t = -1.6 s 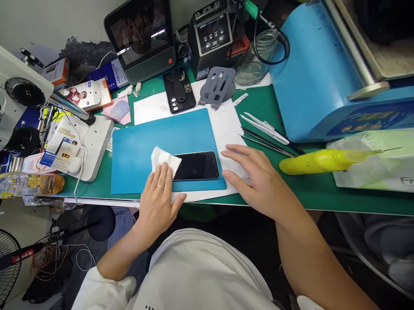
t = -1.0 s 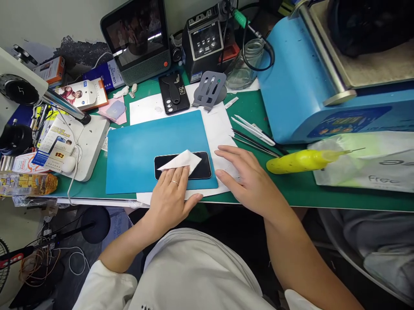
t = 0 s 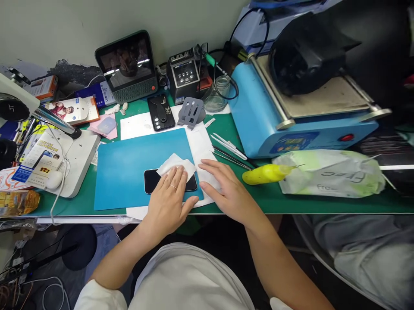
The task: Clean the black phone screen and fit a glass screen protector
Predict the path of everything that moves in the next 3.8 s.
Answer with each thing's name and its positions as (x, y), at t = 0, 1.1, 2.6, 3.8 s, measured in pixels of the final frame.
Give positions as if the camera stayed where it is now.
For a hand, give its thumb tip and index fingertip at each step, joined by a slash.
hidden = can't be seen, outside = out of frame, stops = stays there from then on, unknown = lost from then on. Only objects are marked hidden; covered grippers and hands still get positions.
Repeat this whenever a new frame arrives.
white cleaning wipe: (177, 165) (169, 170) (183, 172) (156, 187)
left hand: (198, 199)/(187, 173) (193, 204)/(180, 175) (207, 217)/(195, 182) (184, 223)/(176, 197)
right hand: (202, 183)/(195, 167) (201, 182)/(194, 168) (203, 183)/(197, 168) (151, 229)/(151, 197)

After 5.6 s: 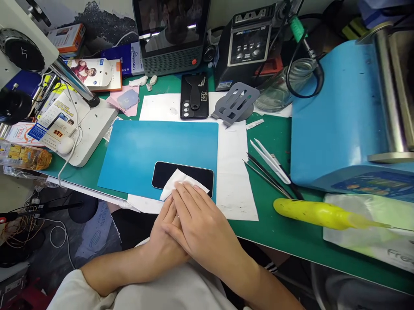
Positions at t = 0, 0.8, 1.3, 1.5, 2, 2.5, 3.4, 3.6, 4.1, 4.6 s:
white cleaning wipe: (181, 183) (178, 173) (174, 170) (170, 173) (167, 168) (205, 172) (183, 176) (196, 178) (183, 173) (158, 170)
right hand: (163, 219)/(171, 189) (164, 203)/(172, 181) (158, 202)/(167, 179) (152, 200)/(160, 176) (149, 195)/(157, 172) (191, 199)/(197, 176) (162, 203)/(168, 180) (183, 206)/(186, 184) (161, 194)/(172, 177) (141, 195)/(147, 176)

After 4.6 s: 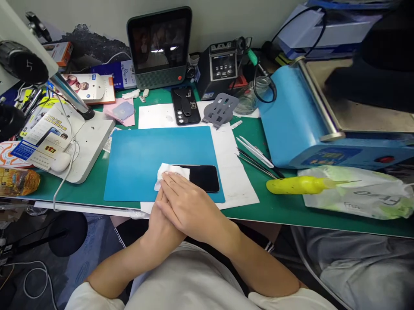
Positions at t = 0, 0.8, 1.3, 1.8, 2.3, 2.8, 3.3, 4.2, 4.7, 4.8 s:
white cleaning wipe: (171, 173) (209, 165) (169, 167) (193, 164) (213, 168) (188, 175) (185, 160) (180, 169) (193, 172) (208, 174)
right hand: (159, 201)/(159, 181) (206, 190)/(201, 171) (156, 189)/(159, 172) (182, 188)/(180, 167) (206, 198)/(207, 172) (169, 207)/(173, 180) (174, 184)/(175, 164) (167, 196)/(172, 175) (182, 198)/(181, 179) (201, 200)/(198, 181)

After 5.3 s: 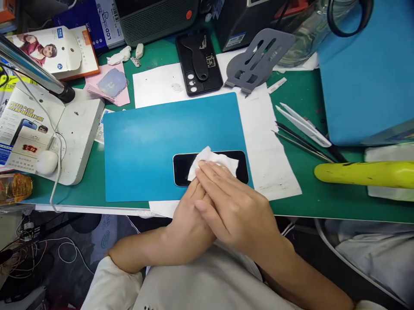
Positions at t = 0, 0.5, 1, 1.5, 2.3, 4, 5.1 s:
white cleaning wipe: (212, 163) (195, 150) (236, 156) (194, 169) (226, 146) (126, 154) (148, 147)
right hand: (196, 197)/(194, 169) (183, 185)/(182, 160) (236, 192)/(228, 165) (178, 207)/(180, 179) (225, 181)/(218, 153) (253, 226)/(237, 224) (185, 167)/(169, 161)

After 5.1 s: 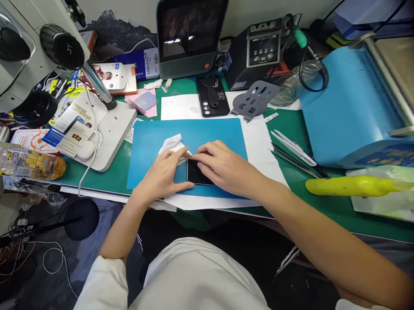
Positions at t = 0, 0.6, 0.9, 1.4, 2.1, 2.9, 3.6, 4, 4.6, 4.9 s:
glass screen protector: (201, 172) (200, 173) (200, 173) (203, 173) (204, 173) (204, 173) (212, 172) (212, 173) (222, 171) (222, 169)
right hand: (200, 164)/(187, 159) (194, 160)/(190, 162) (193, 158)/(189, 162) (195, 155)/(190, 161) (195, 153)/(192, 161) (198, 157)/(190, 162) (195, 155)/(189, 161) (197, 153)/(191, 159) (261, 165)/(252, 162) (249, 186)/(253, 168)

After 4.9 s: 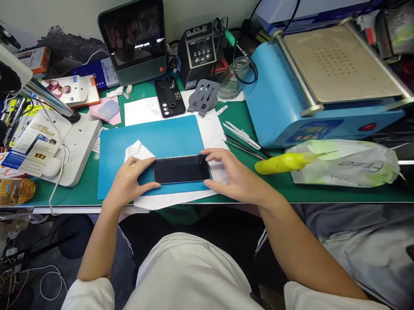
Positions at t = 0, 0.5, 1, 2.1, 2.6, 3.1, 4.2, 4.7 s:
white cleaning wipe: (137, 152) (137, 152) (137, 152) (140, 163) (139, 155) (160, 174) (162, 167) (206, 168)
glass screen protector: (182, 169) (183, 169) (183, 168) (176, 143) stops
left hand: (160, 183)/(158, 158) (160, 183)/(157, 158) (159, 182)/(157, 158) (136, 167)/(137, 169) (129, 160)/(131, 162) (159, 178)/(162, 175) (186, 197)/(172, 165) (240, 218)/(211, 173)
right hand: (207, 180)/(207, 163) (206, 179)/(207, 163) (205, 178)/(207, 162) (209, 165)/(204, 154) (212, 164)/(205, 153) (209, 165)/(203, 154) (225, 159)/(211, 146) (225, 162)/(215, 147)

